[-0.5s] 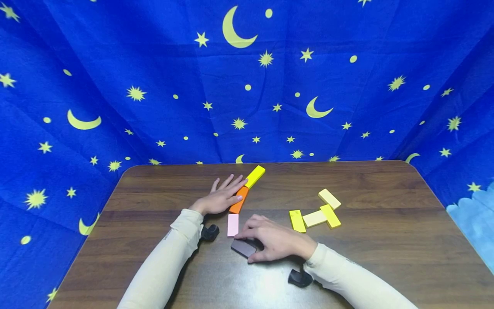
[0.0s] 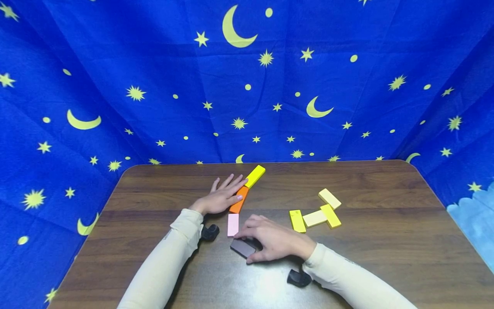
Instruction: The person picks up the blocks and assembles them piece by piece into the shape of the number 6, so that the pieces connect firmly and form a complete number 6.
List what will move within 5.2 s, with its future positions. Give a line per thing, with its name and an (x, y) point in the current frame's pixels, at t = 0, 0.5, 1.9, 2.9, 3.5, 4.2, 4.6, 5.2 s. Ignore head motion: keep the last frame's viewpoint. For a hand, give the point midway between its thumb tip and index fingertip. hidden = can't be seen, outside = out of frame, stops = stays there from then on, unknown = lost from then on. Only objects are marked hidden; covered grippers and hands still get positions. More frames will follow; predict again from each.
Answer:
right hand: (238, 250) (236, 251) (236, 252) (263, 227) (296, 207) (316, 193) (323, 191) (326, 195)

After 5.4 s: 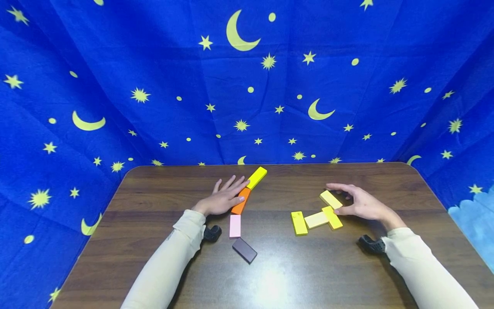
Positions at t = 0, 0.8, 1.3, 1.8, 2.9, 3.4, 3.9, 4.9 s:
pale cream block: (331, 200) (331, 200) (331, 200) (333, 197) (308, 215) (297, 226) (289, 233) (278, 249)
right hand: (329, 199) (328, 201) (328, 201) (329, 199) (307, 215) (296, 227) (287, 234) (276, 249)

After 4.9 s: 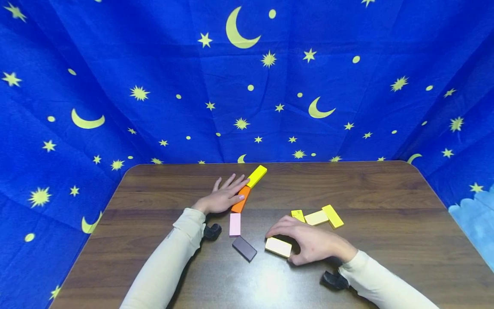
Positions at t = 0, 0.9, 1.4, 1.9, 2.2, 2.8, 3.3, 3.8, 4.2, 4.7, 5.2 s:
pale cream block: (278, 247) (274, 253) (272, 249) (272, 252) stops
right hand: (276, 248) (271, 256) (269, 251) (269, 253) (267, 251) (272, 254) (271, 255) (270, 255) (273, 244) (285, 226) (297, 217)

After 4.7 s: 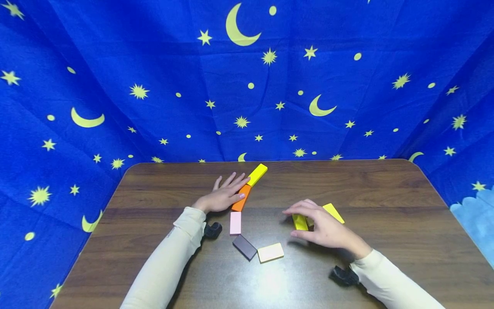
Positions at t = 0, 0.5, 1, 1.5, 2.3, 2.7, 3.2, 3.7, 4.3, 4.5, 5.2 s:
bright yellow block with a small mark: (300, 221) (300, 221) (300, 221) (300, 221) (299, 220) (299, 221) (298, 219) (296, 221) (290, 225) (289, 226) (287, 229)
right hand: (286, 225) (297, 216) (300, 213) (298, 216) (295, 221) (296, 221) (295, 220) (291, 221) (285, 226) (284, 228) (281, 231)

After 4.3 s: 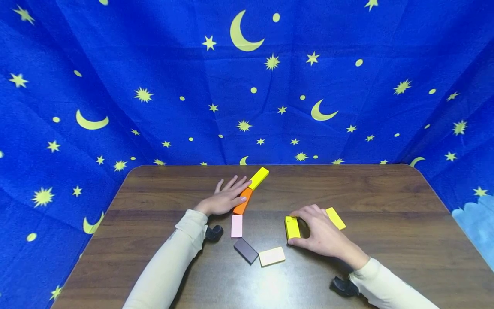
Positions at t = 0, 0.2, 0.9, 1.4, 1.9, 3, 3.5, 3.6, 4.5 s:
right hand: (287, 229) (286, 231) (283, 235) (282, 236) (285, 236) (287, 236) (299, 226) (301, 224) (324, 216)

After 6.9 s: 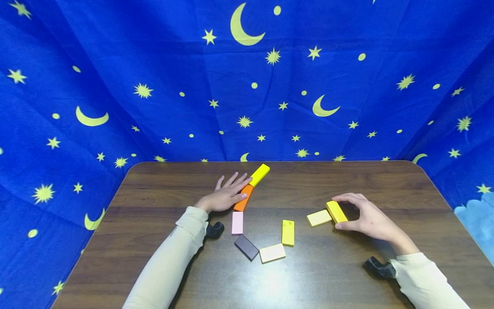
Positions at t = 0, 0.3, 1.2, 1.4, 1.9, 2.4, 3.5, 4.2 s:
golden yellow block: (337, 213) (335, 211) (317, 207) (313, 206) (302, 204) (294, 205) (283, 208) (281, 207)
right hand: (331, 213) (331, 211) (313, 208) (309, 207) (298, 206) (289, 206) (278, 208) (276, 209)

